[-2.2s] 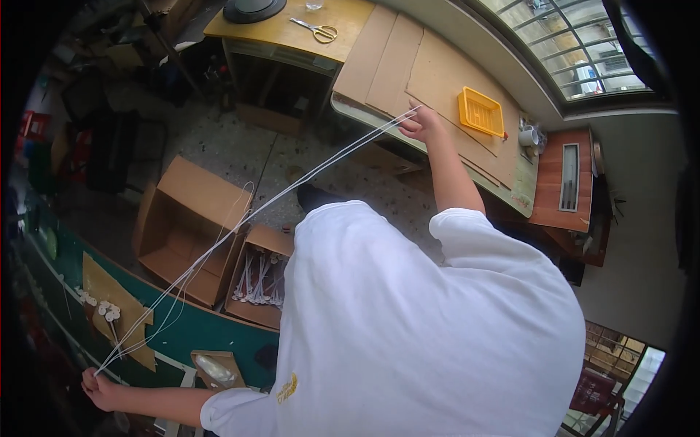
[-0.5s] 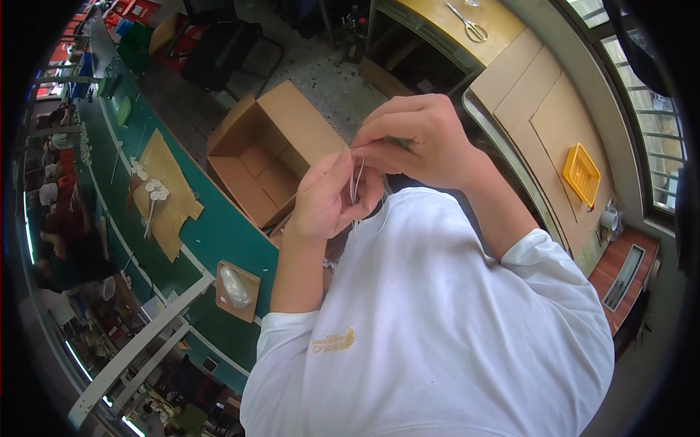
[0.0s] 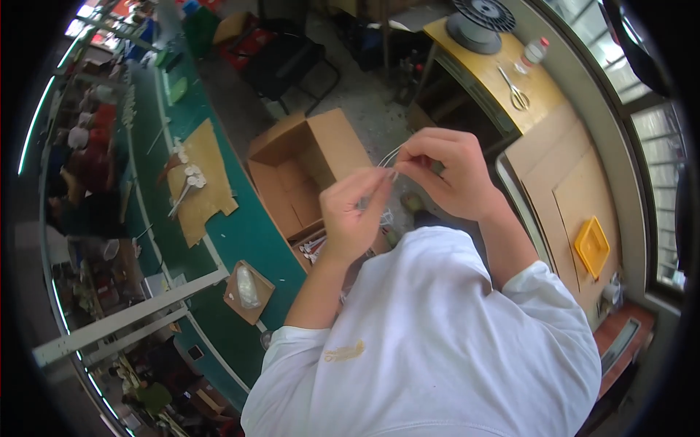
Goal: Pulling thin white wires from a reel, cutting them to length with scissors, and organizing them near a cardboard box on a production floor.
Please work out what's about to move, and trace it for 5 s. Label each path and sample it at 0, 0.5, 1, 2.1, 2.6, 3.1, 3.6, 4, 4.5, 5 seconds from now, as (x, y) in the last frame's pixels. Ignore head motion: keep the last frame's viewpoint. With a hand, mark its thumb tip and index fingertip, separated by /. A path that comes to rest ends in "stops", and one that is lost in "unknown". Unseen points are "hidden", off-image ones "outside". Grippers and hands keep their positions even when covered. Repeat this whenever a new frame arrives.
thin white wire bundle: (388, 161) (386, 180) (373, 166) (315, 200) (320, 200) (261, 261) (320, 317) (417, 180) (286, 266) (276, 280)
left hand: (391, 182)/(394, 174) (362, 148)/(374, 149) (340, 145)/(358, 146) (316, 201)/(328, 201) (327, 202)/(337, 201) (153, 309)/(167, 305) outside outside (305, 315)/(312, 315) (250, 403)/(252, 403)
right hand: (408, 169)/(410, 166) (363, 142)/(353, 132) (344, 126)/(326, 111) (311, 191)/(306, 192) (325, 198)/(320, 193) (335, 216)/(354, 221) (427, 75)/(428, 76) (424, 41)/(431, 40) (323, 247)/(318, 248) (328, 127)/(326, 125)

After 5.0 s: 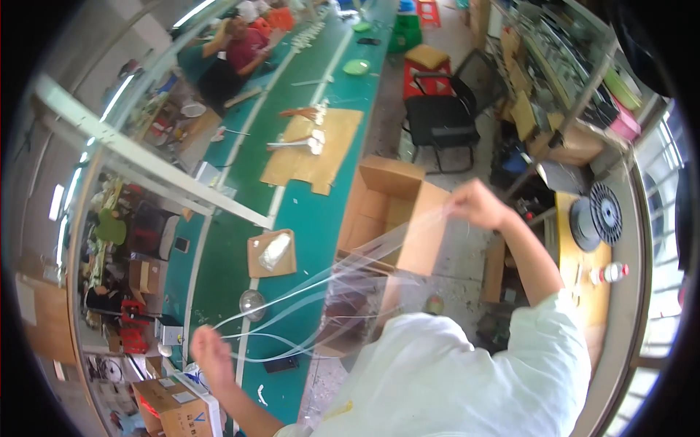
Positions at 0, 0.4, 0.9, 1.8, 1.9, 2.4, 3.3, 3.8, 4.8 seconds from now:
thin white wire bundle: (328, 279) (347, 252) (348, 246) (341, 278) (337, 281) (425, 261) (442, 255) (403, 273) (411, 295)
left hand: (207, 332)/(209, 333) (162, 363)/(167, 364) (161, 363)/(174, 368) (158, 345)/(164, 349) (160, 346)/(166, 350) (222, 298)/(230, 302) (148, 329)/(149, 325) (385, 240)/(399, 238) (410, 251)/(417, 260)
right hand: (449, 214)/(448, 210) (475, 165)/(470, 170) (478, 144)/(472, 156) (490, 195)/(492, 201) (492, 194)/(493, 198) (638, 190)/(635, 188) (595, 189)/(597, 197) (414, 254)/(420, 253) (418, 249)/(435, 255)

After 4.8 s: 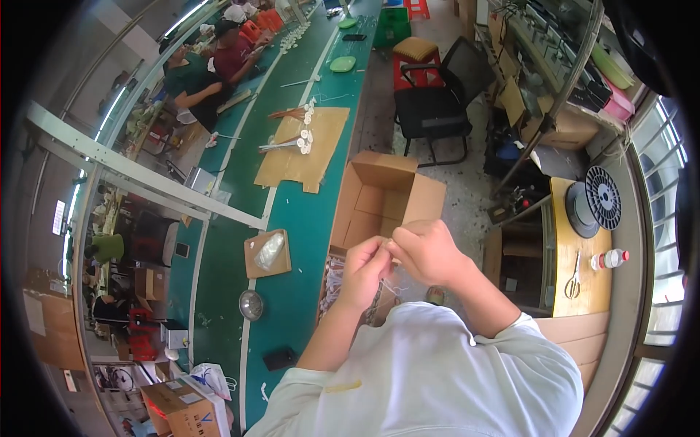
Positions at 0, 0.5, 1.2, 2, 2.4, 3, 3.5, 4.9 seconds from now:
thin white wire bundle: (388, 286) (395, 289) (340, 270) (370, 296) (387, 306) (351, 346) (354, 313) (399, 289)
left hand: (387, 242)/(395, 251) (378, 257)/(392, 267) (285, 239)/(291, 246) (115, 377)/(120, 372) (119, 391)/(128, 394) (126, 390)/(132, 393) (185, 366)/(187, 366) (397, 279)/(408, 291)
right hand: (393, 240)/(412, 246) (381, 261)/(392, 263) (362, 270)/(360, 283) (486, 219)/(480, 219) (499, 229)/(496, 227) (507, 249)/(504, 244) (519, 204)/(521, 209) (410, 273)/(409, 270)

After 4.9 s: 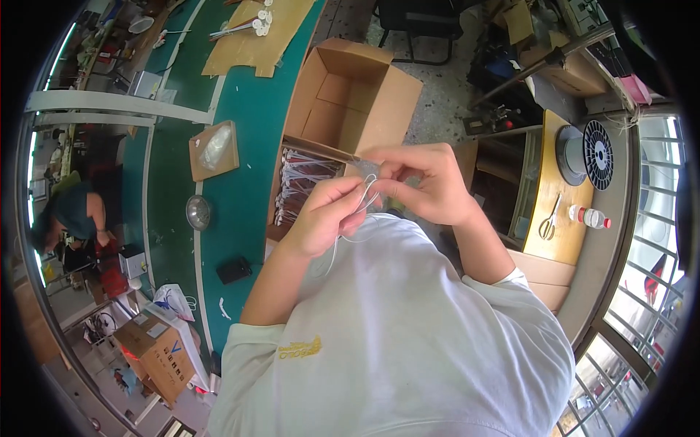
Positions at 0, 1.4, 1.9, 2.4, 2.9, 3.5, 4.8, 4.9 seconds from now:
thin white wire bundle: (364, 200) (234, 199) (244, 182) (277, 198) (278, 203) (348, 179) (357, 200) (357, 201)
left hand: (361, 186)/(376, 203) (99, 219)/(113, 225) (112, 234)/(124, 236) (159, 231)/(166, 229) (152, 234)/(158, 239) (333, 152)/(342, 165) (343, 154)/(357, 157) (343, 155)/(359, 156)
right hand: (381, 179)/(380, 175) (361, 177)/(384, 190) (401, 136)/(409, 151) (402, 159)/(406, 171) (389, 171)/(390, 177) (362, 171)/(365, 169) (367, 167)/(365, 167) (369, 171)/(366, 169)

